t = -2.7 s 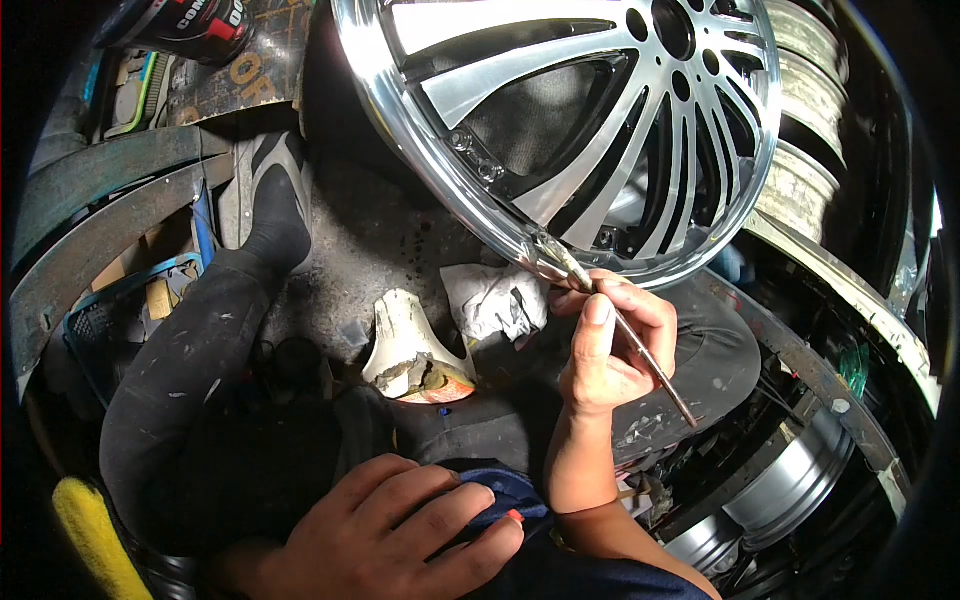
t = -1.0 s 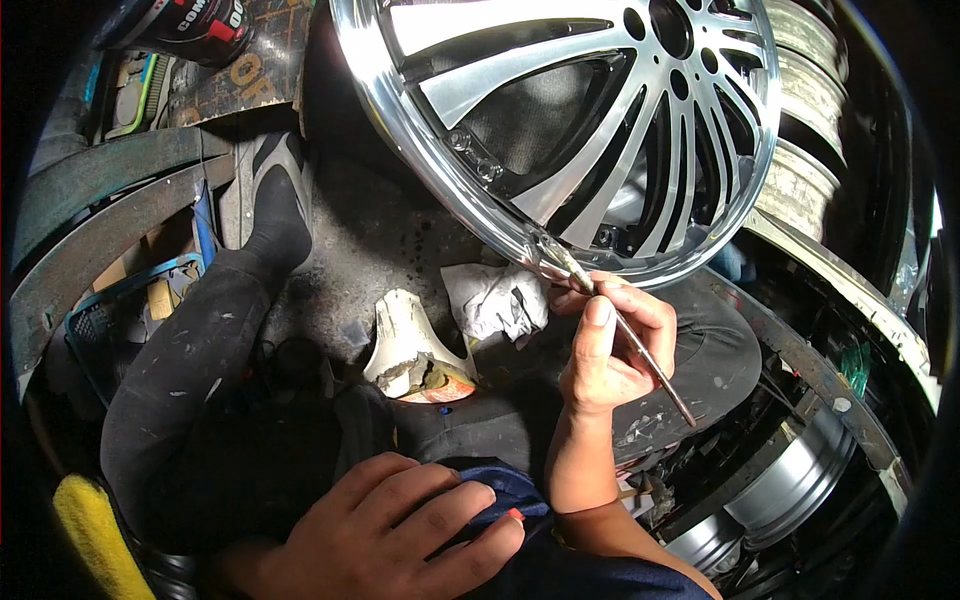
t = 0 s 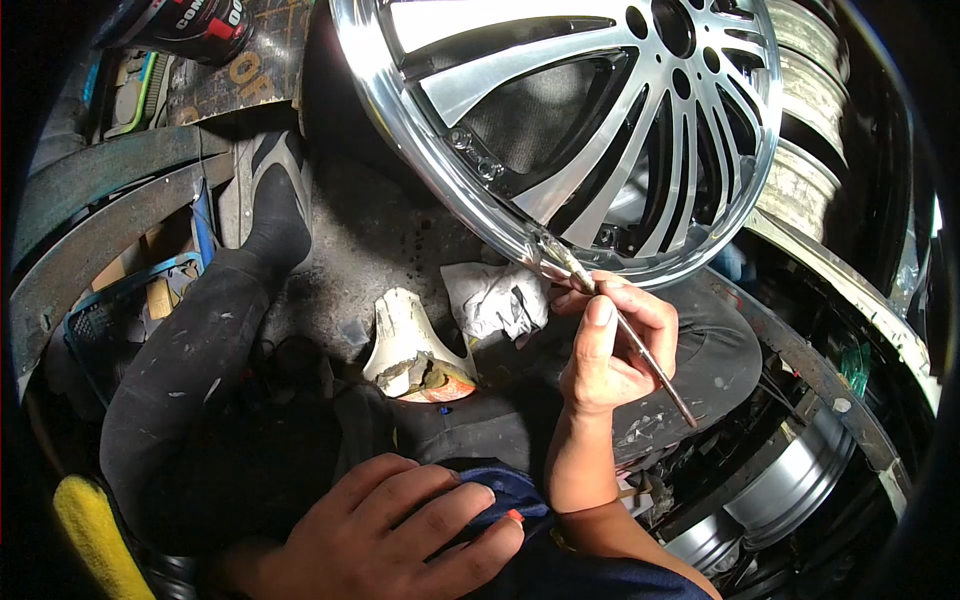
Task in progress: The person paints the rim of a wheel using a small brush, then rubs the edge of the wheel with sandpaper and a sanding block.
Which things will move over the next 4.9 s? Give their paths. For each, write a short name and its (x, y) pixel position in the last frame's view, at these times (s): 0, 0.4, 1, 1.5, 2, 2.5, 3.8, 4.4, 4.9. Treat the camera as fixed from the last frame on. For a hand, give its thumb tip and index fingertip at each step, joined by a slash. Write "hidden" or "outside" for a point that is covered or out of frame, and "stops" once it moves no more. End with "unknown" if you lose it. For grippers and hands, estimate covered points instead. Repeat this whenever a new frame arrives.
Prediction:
small paintbrush: (617, 316) (617, 316) (619, 317) (648, 327) (691, 341) (674, 353) (524, 522) (464, 439) (456, 424)
small red cup of black paint: (513, 516) (514, 516) (516, 516) (513, 517) (521, 511) (518, 479) (510, 539) (493, 512) (490, 509)
left hand: (477, 554)/(512, 532) (475, 552)/(513, 531) (477, 554)/(515, 533) (470, 556)/(520, 527) (488, 542)/(529, 506) (503, 500)/(537, 456) (505, 564)/(514, 511) (489, 543)/(483, 487) (493, 541)/(478, 488)
right hand: (587, 300)/(613, 287) (587, 298)/(612, 285) (589, 298)/(616, 287) (628, 312)/(642, 294) (680, 330)/(690, 305) (657, 335)/(669, 309) (599, 387)/(617, 375) (563, 220)/(578, 203) (560, 220)/(588, 208)

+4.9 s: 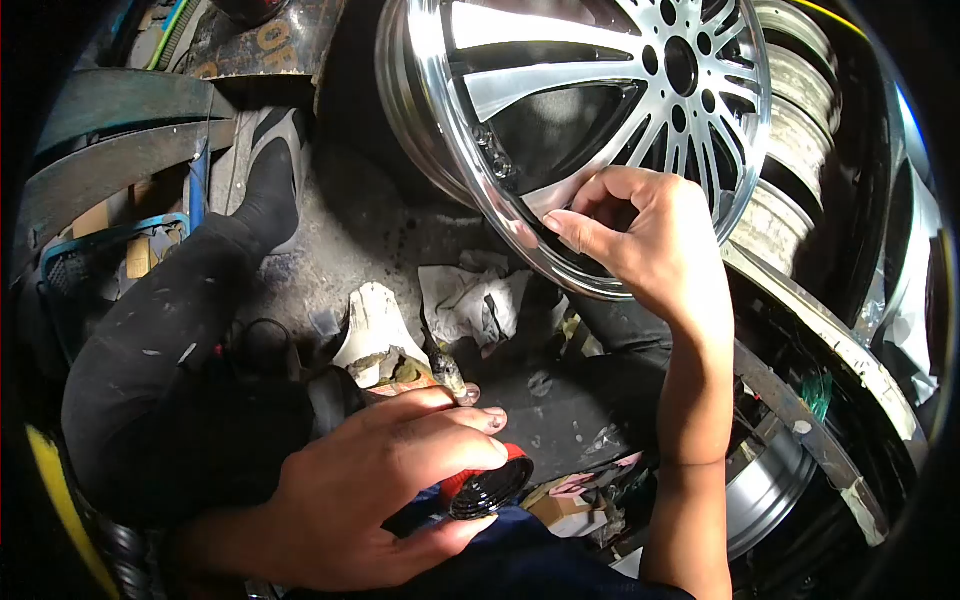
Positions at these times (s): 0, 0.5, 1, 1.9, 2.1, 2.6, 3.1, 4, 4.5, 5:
left hand: (484, 520)/(483, 453) (487, 529)/(491, 462) (489, 526)/(487, 459) (488, 537)/(488, 472) (487, 537)/(487, 471) (487, 535)/(487, 469) (486, 536)/(483, 472) stops

